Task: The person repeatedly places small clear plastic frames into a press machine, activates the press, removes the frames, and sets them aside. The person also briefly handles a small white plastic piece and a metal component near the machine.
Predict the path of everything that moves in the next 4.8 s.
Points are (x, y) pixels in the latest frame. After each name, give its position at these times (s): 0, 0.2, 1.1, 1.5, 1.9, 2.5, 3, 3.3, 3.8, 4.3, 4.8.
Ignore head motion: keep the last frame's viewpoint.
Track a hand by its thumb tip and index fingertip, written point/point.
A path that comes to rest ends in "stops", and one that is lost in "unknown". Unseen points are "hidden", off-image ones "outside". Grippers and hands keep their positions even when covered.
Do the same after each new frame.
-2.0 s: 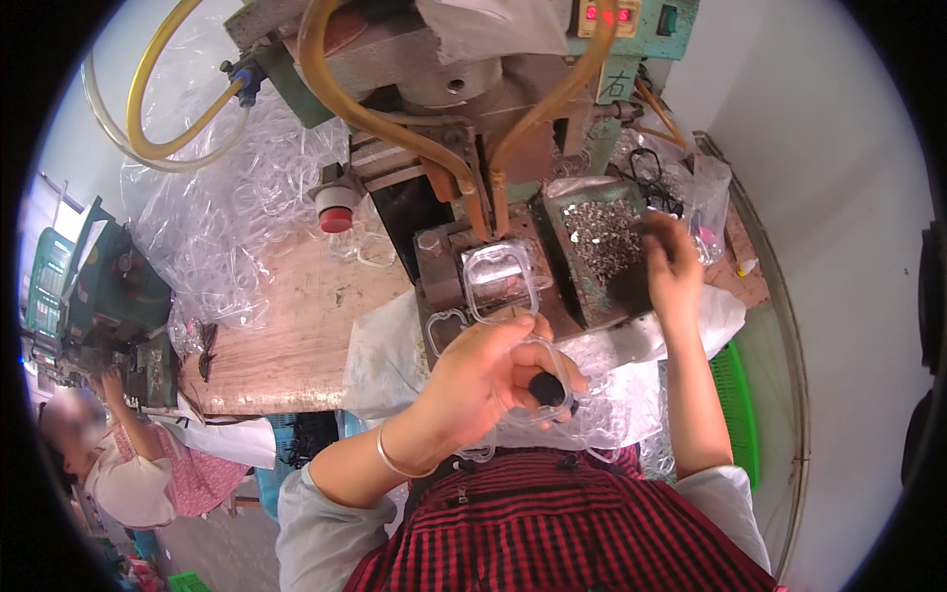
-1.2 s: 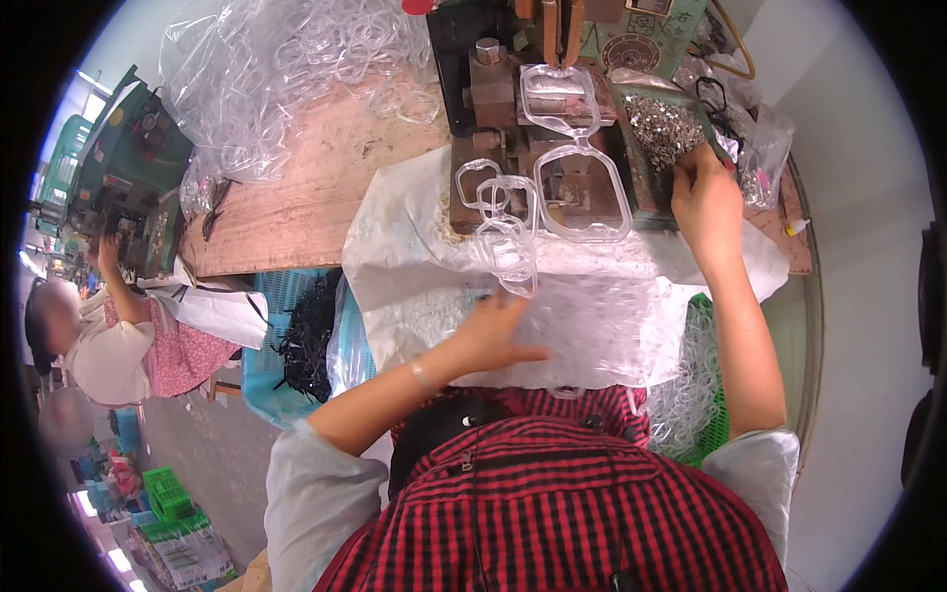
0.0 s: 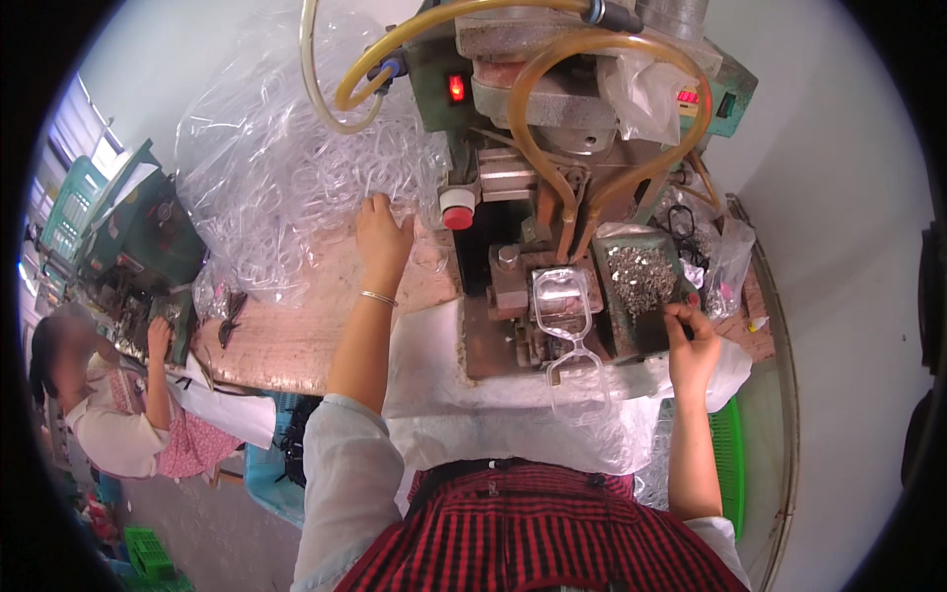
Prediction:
clear plastic eyeglass frame: (574, 346) (574, 346) (568, 348) (498, 427) stops
clear plastic eyeglass frame: hidden (392, 239) (466, 265) (573, 342) (575, 345) (576, 344) (576, 344) (576, 344) (575, 345) hidden hidden
clear plastic eyeglass frame: hidden hidden hidden (395, 295) (395, 295) (395, 295) (348, 263) (396, 265) (471, 247) (569, 345) (573, 349)
left hand: (404, 216)/(400, 203) (398, 251)/(392, 242) (501, 288)/(501, 274) (568, 366)/(585, 346) (571, 365)/(586, 346) (357, 297)/(355, 288) (353, 272)/(356, 274) (396, 273)/(410, 267) (462, 262)/(475, 240) (561, 365)/(583, 356) (554, 378)/(575, 363)
right hand: (670, 316)/(669, 309) (639, 299)/(635, 290) (575, 294)/(590, 241) (648, 315)/(642, 302) (646, 327)/(651, 321) (655, 292)/(655, 284) (659, 327)/(670, 308) (572, 274)/(596, 233) (578, 288)/(595, 242) (677, 288)/(675, 277) (647, 315)/(649, 306)

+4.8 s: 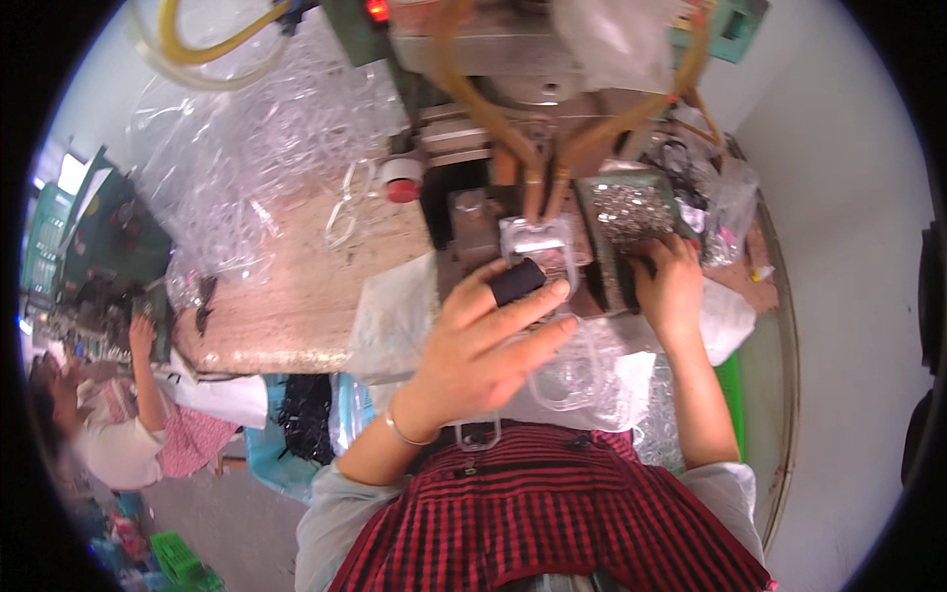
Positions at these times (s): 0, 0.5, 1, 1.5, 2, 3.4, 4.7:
clear plastic eyeglass frame: hidden (352, 181) (346, 212) (364, 172) (542, 311) (529, 398) (529, 398)
clear plastic eyeglass frame: hidden hidden hidden hidden hidden (375, 226) (554, 308)
left hand: (537, 344)/(560, 328) (357, 186)/(349, 181) (342, 204)/(350, 199) (343, 197)/(360, 157) (543, 331)/(564, 324) (361, 218)/(370, 198) (537, 331)/(567, 321)
right hand: (642, 261)/(644, 252) (639, 244)/(641, 235) (585, 224)/(597, 187) (540, 220)/(562, 161) (662, 262)/(655, 244) (662, 285)/(663, 274) (674, 247)/(681, 230)

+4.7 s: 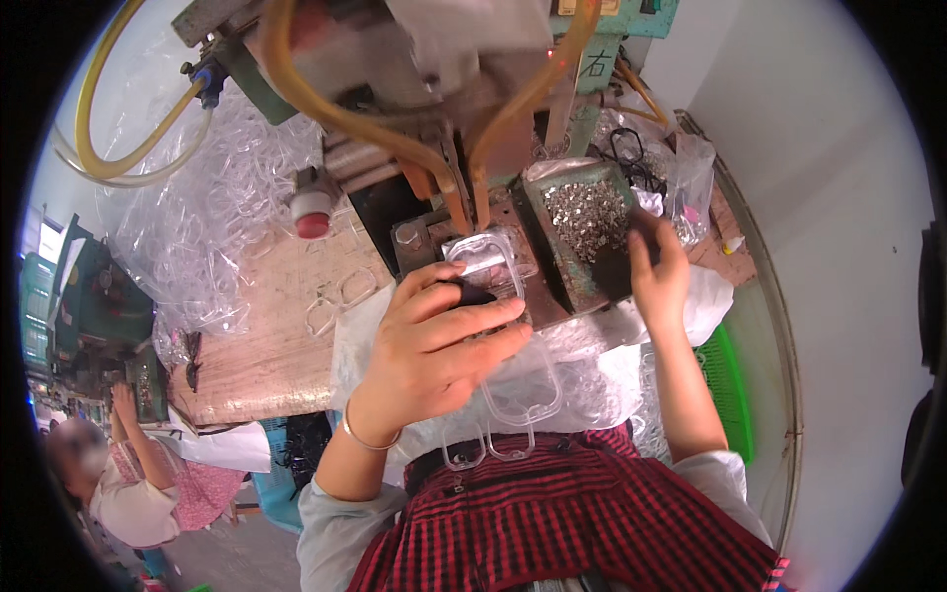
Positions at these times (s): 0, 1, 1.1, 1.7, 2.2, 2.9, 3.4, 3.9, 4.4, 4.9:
clear plastic eyeglass frame: (340, 300) (320, 279) (288, 276) (314, 313) (282, 221) (304, 233) (504, 323) stops
clear plastic eyeglass frame: hidden hidden hidden hidden hidden hidden hidden hidden (326, 233) (282, 281)
left hand: (494, 348)/(520, 335) (317, 278)/(315, 290) (299, 267)/(301, 278) (296, 314)/(306, 285) (288, 247)/(278, 212) (286, 267)/(283, 241) (497, 348)/(517, 338) (485, 366)/(494, 355) (336, 232)/(334, 229) (294, 276)/(286, 246)
right hand: (631, 236)/(636, 217) (637, 268)/(640, 261) (620, 268)/(623, 258) (485, 234)/(503, 175) (479, 239)/(504, 162) (475, 239)/(508, 166) (615, 210)/(629, 172) (604, 264)/(611, 257) (622, 251)/(620, 241) (503, 229)/(507, 201)

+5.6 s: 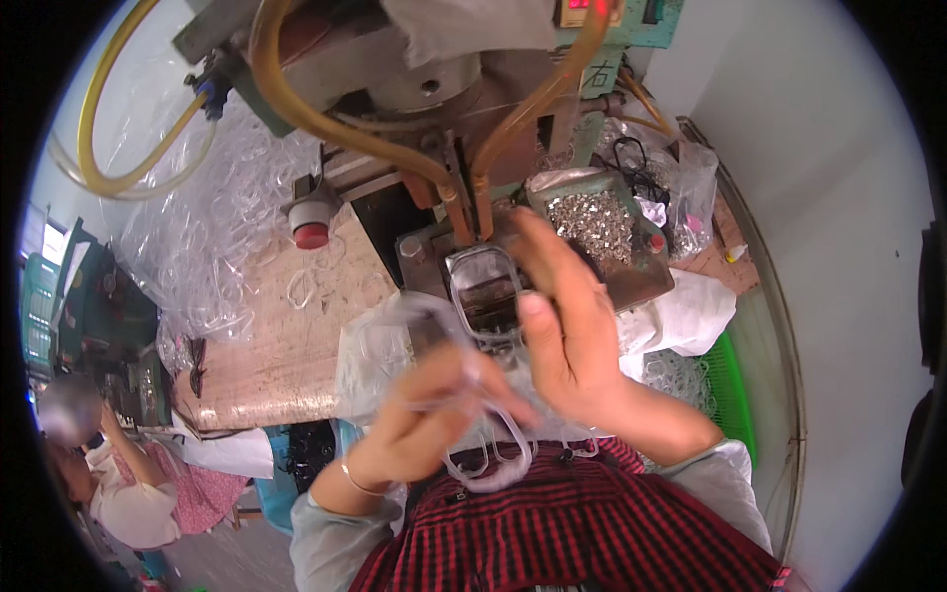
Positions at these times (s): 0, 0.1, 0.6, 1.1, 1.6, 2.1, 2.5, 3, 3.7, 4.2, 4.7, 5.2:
clear plastic eyeglass frame: (462, 388) (495, 393) (520, 330) (520, 334) (520, 334) (520, 334) (513, 337) hidden hidden hidden hidden hidden
clear plastic eyeglass frame: hidden hidden hidden hidden (292, 261) (309, 281) (330, 293) (512, 333) (520, 337) (520, 337) (520, 337) hidden
clear plastic eyeglass frame: hidden hidden hidden hidden hidden hidden hidden hidden hidden (332, 205) (305, 274) (491, 351)
left hand: (470, 391)/(493, 381) (514, 378)/(532, 395) (521, 312)/(543, 332) (319, 293)/(317, 288) (303, 284)/(307, 274) (295, 283)/(299, 266) (350, 309)/(356, 291) (495, 362)/(526, 342) (288, 340)/(278, 330) (333, 220)/(329, 216) (317, 285)/(318, 259) (479, 385)/(494, 356)
right hand: (540, 279)/(544, 215) (602, 255)/(594, 236) (626, 276)/(629, 266) (624, 266)/(632, 261) (631, 264)/(630, 254) (506, 247)/(527, 183) (510, 272)/(519, 210) (649, 241)/(650, 224) (623, 249)/(622, 238) (631, 280)/(632, 267) (500, 247)/(519, 194) (558, 268)/(565, 226)

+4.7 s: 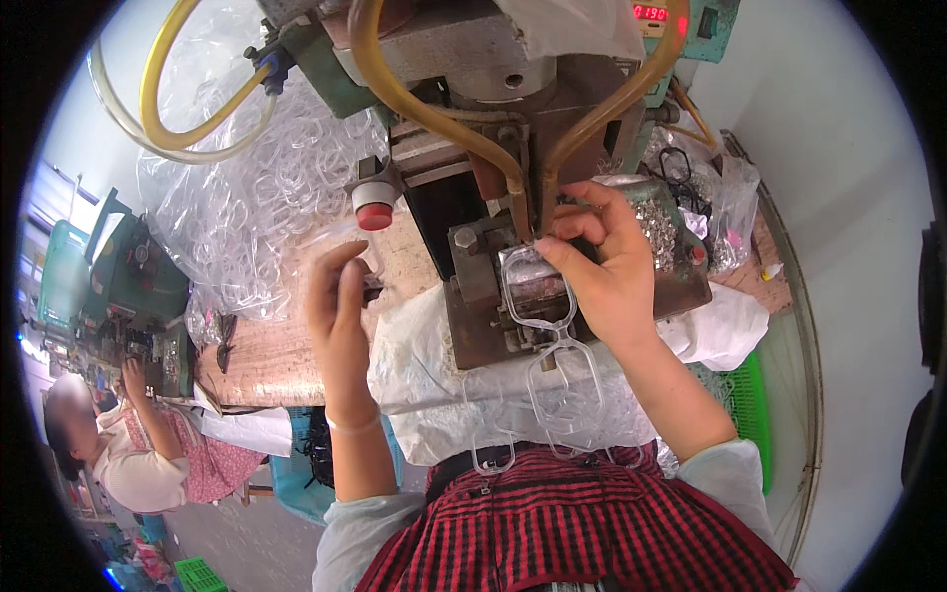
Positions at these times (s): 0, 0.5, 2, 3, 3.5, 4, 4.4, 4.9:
clear plastic eyeglass frame: (343, 263) (526, 350) (604, 323) (548, 338) hidden hidden hidden hidden
clear plastic eyeglass frame: hidden hidden (385, 228) (329, 314) (557, 332) (548, 333) (557, 337) (557, 337)
clear plastic eyeglass frame: hidden hidden hidden hidden (330, 353) (330, 353) (327, 343) (344, 281)
left hand: (358, 274)/(360, 248) (519, 379)/(536, 351) (388, 225)/(378, 237) (277, 280)/(329, 282) (566, 310)/(583, 330) (546, 333)/(574, 358) (315, 327)/(299, 348) (323, 268)/(337, 285)
right hand: (544, 246)/(565, 195) (599, 270)/(608, 229) (689, 293)/(689, 284) (567, 285)/(581, 225) (685, 241)/(683, 224) (646, 280)/(651, 272) (655, 248)/(651, 238) (593, 245)/(605, 205)

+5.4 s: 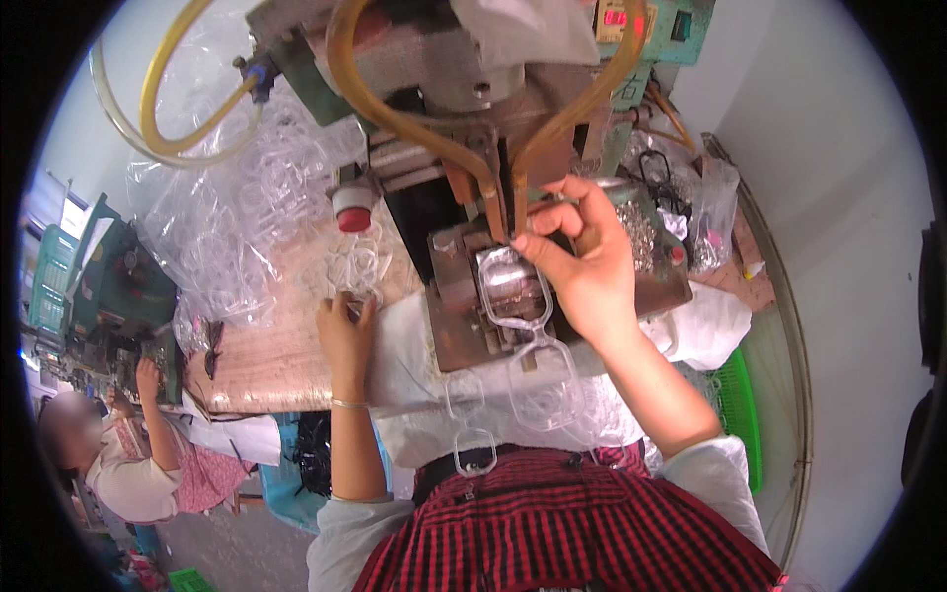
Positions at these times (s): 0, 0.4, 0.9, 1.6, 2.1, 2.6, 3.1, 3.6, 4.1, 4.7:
clear plastic eyeglass frame: (352, 289) (268, 372) (314, 307) (531, 329) (541, 333) (542, 336) (542, 336) (542, 336) hidden hidden
clear plastic eyeglass frame: hidden hidden hidden hidden hidden hidden (307, 277) (356, 245) (534, 336) (538, 336)
left hand: (374, 302)/(353, 299) (265, 347)/(351, 347) (284, 294)/(406, 209) (538, 347)/(556, 325) (541, 343)/(556, 321) (314, 270)/(296, 277) (312, 282)/(307, 290) (359, 256)/(359, 228) (517, 367)/(547, 352) (512, 364)/(546, 346)
right hand: (519, 239)/(542, 180) (525, 249)/(546, 181) (536, 254)/(543, 188) (674, 239)/(671, 222) (634, 275)/(643, 264) (636, 247)/(636, 234) (592, 265)/(591, 245) (516, 252)/(541, 190) (622, 285)/(616, 274) (633, 291)/(636, 283)

